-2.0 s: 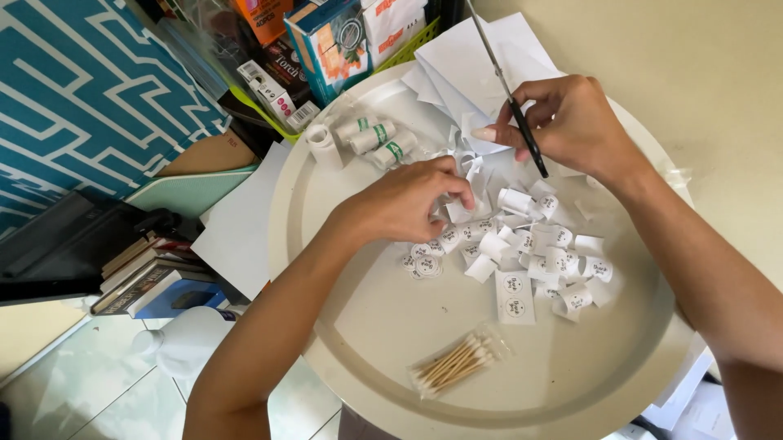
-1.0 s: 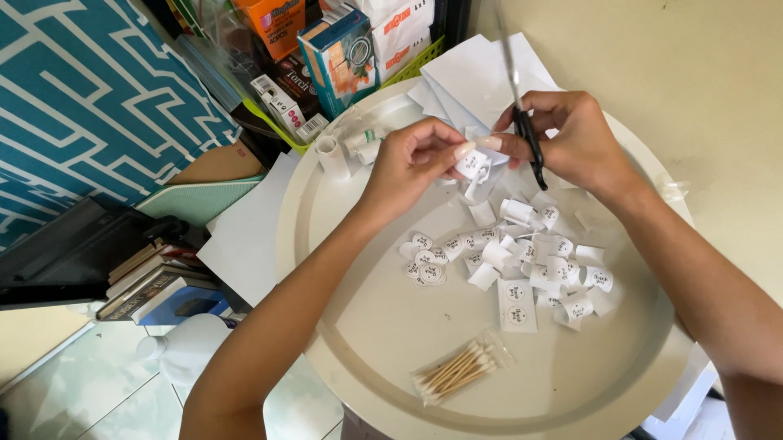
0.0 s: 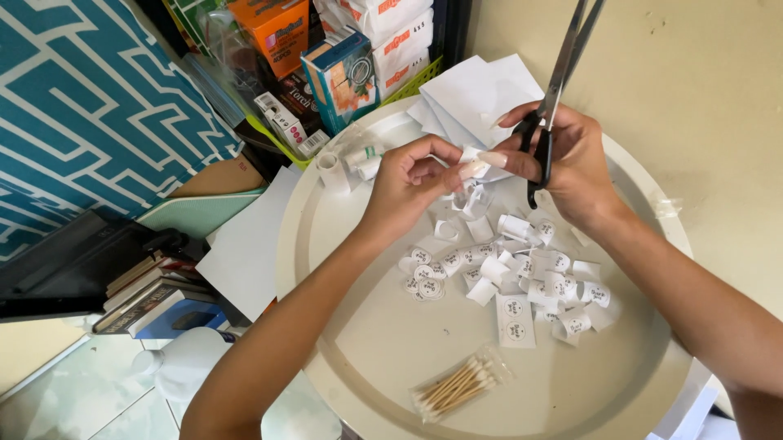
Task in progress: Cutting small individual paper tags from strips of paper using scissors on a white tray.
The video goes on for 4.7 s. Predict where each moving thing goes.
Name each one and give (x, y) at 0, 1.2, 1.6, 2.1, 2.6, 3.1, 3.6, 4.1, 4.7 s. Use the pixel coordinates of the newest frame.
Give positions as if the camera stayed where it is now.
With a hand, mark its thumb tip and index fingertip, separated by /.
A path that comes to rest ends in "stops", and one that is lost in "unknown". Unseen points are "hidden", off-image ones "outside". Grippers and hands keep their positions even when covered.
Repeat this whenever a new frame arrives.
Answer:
black-handled scissors: (551, 100) (503, 139) (476, 174) (484, 177) stops
small white thank-you tag: (473, 164) (450, 137) stops
left hand: (469, 170)/(466, 157) (442, 146)/(442, 140) (443, 146)/(442, 140) (449, 152)/(447, 144) (450, 151)/(447, 143) (449, 153)/(445, 146) (445, 153)/(444, 146) (445, 154)/(442, 150) (443, 153)/(438, 150)
right hand: (482, 163)/(499, 127) (477, 196)/(467, 161) (457, 239)/(447, 203) (461, 234)/(452, 197) (459, 235)/(453, 199) (460, 233)/(454, 201) (459, 234)/(453, 202) (456, 231)/(455, 201) (459, 232)/(459, 204)

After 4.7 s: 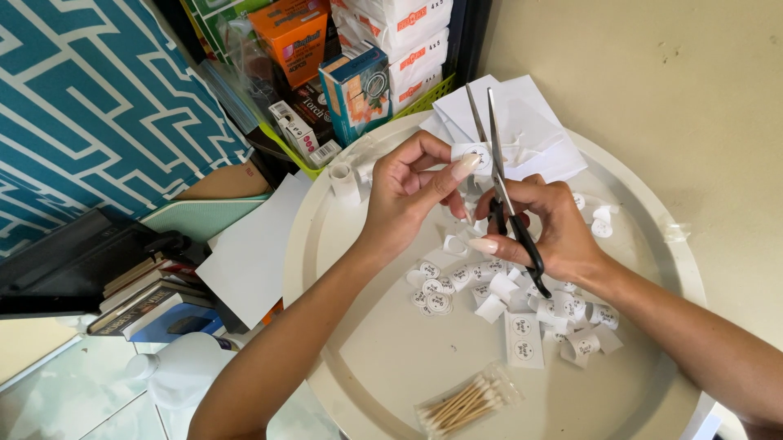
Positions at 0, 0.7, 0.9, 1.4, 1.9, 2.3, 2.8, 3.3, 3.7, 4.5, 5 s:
small white thank-you tag: (472, 159) (471, 158) (469, 157) (467, 156) (463, 154) (460, 153) (456, 150) (457, 143) (456, 143) (466, 151) (466, 154)
left hand: (463, 170)/(457, 166) (459, 168)/(455, 166) (457, 168)/(454, 164) (451, 165)/(450, 160) (447, 159)/(446, 156) (442, 158)/(442, 152) (441, 152)/(440, 149) (438, 154)/(437, 147) (439, 151)/(434, 144) (449, 160)/(446, 149) (452, 161)/(450, 150)
right hand: (475, 248)/(475, 220) (479, 250)/(481, 223) (479, 252)/(484, 225) (482, 252)/(489, 229) (481, 251)/(492, 233) (481, 251)/(493, 234) (480, 250)/(493, 234) (482, 245)/(497, 232) (482, 244)/(498, 230) (487, 252)/(483, 227) (485, 254)/(481, 227)

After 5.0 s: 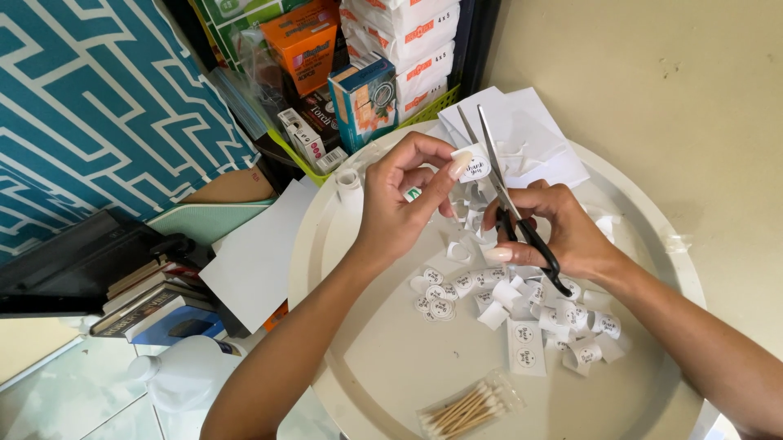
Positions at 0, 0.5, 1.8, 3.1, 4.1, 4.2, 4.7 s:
left hand: (457, 169)/(455, 159) (456, 170)/(454, 162) (453, 164)/(453, 153) (464, 176)/(460, 176) stops

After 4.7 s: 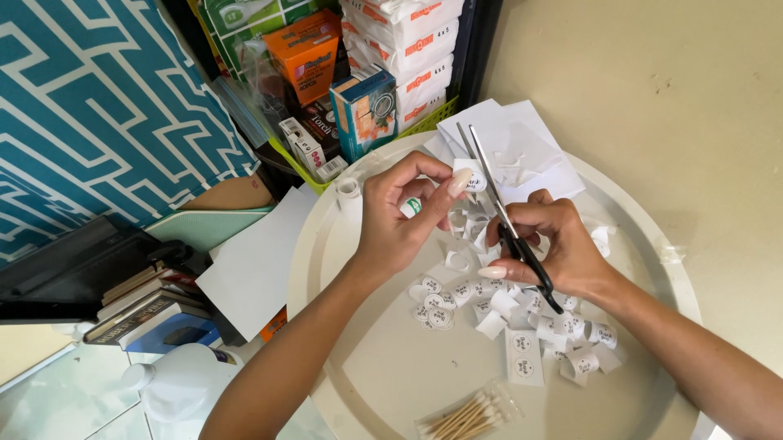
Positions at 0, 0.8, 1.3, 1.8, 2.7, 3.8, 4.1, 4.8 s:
left hand: (460, 188)/(457, 188) (455, 180)/(451, 182) (451, 183)/(452, 174) (460, 192)/(459, 186) (472, 202)/(470, 200) (465, 196)/(463, 193) stops

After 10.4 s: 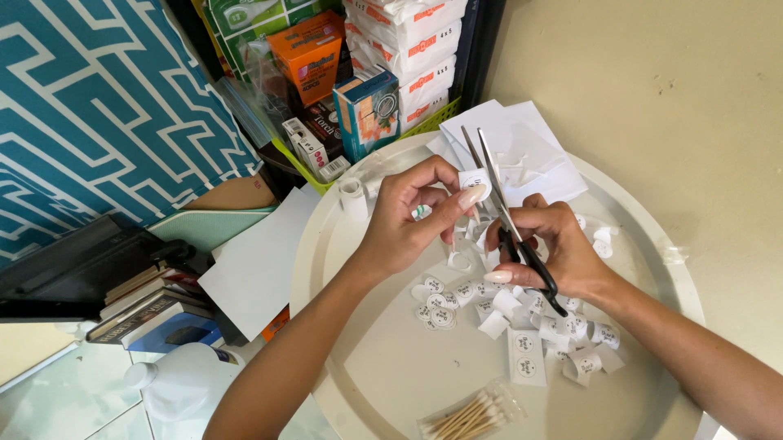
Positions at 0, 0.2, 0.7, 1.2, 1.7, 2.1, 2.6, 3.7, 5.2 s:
small white thank-you tag: (475, 185) (474, 184) (473, 184) (471, 181) (467, 179) (465, 178) (467, 174) (458, 173) (455, 166)
left hand: (471, 201)/(464, 205) (466, 200)/(462, 202) (467, 201)/(463, 202) (464, 196)/(460, 196) (457, 192)/(458, 191) (454, 191)/(454, 189) (454, 189)/(454, 185) (444, 181)/(447, 180) (450, 180)/(449, 182)
right hand: (490, 285)/(489, 256) (488, 282)/(492, 256) (489, 279)/(491, 254) (493, 279)/(496, 255) (491, 275)/(497, 252) (489, 274)/(498, 255) (490, 273)/(498, 254) stops

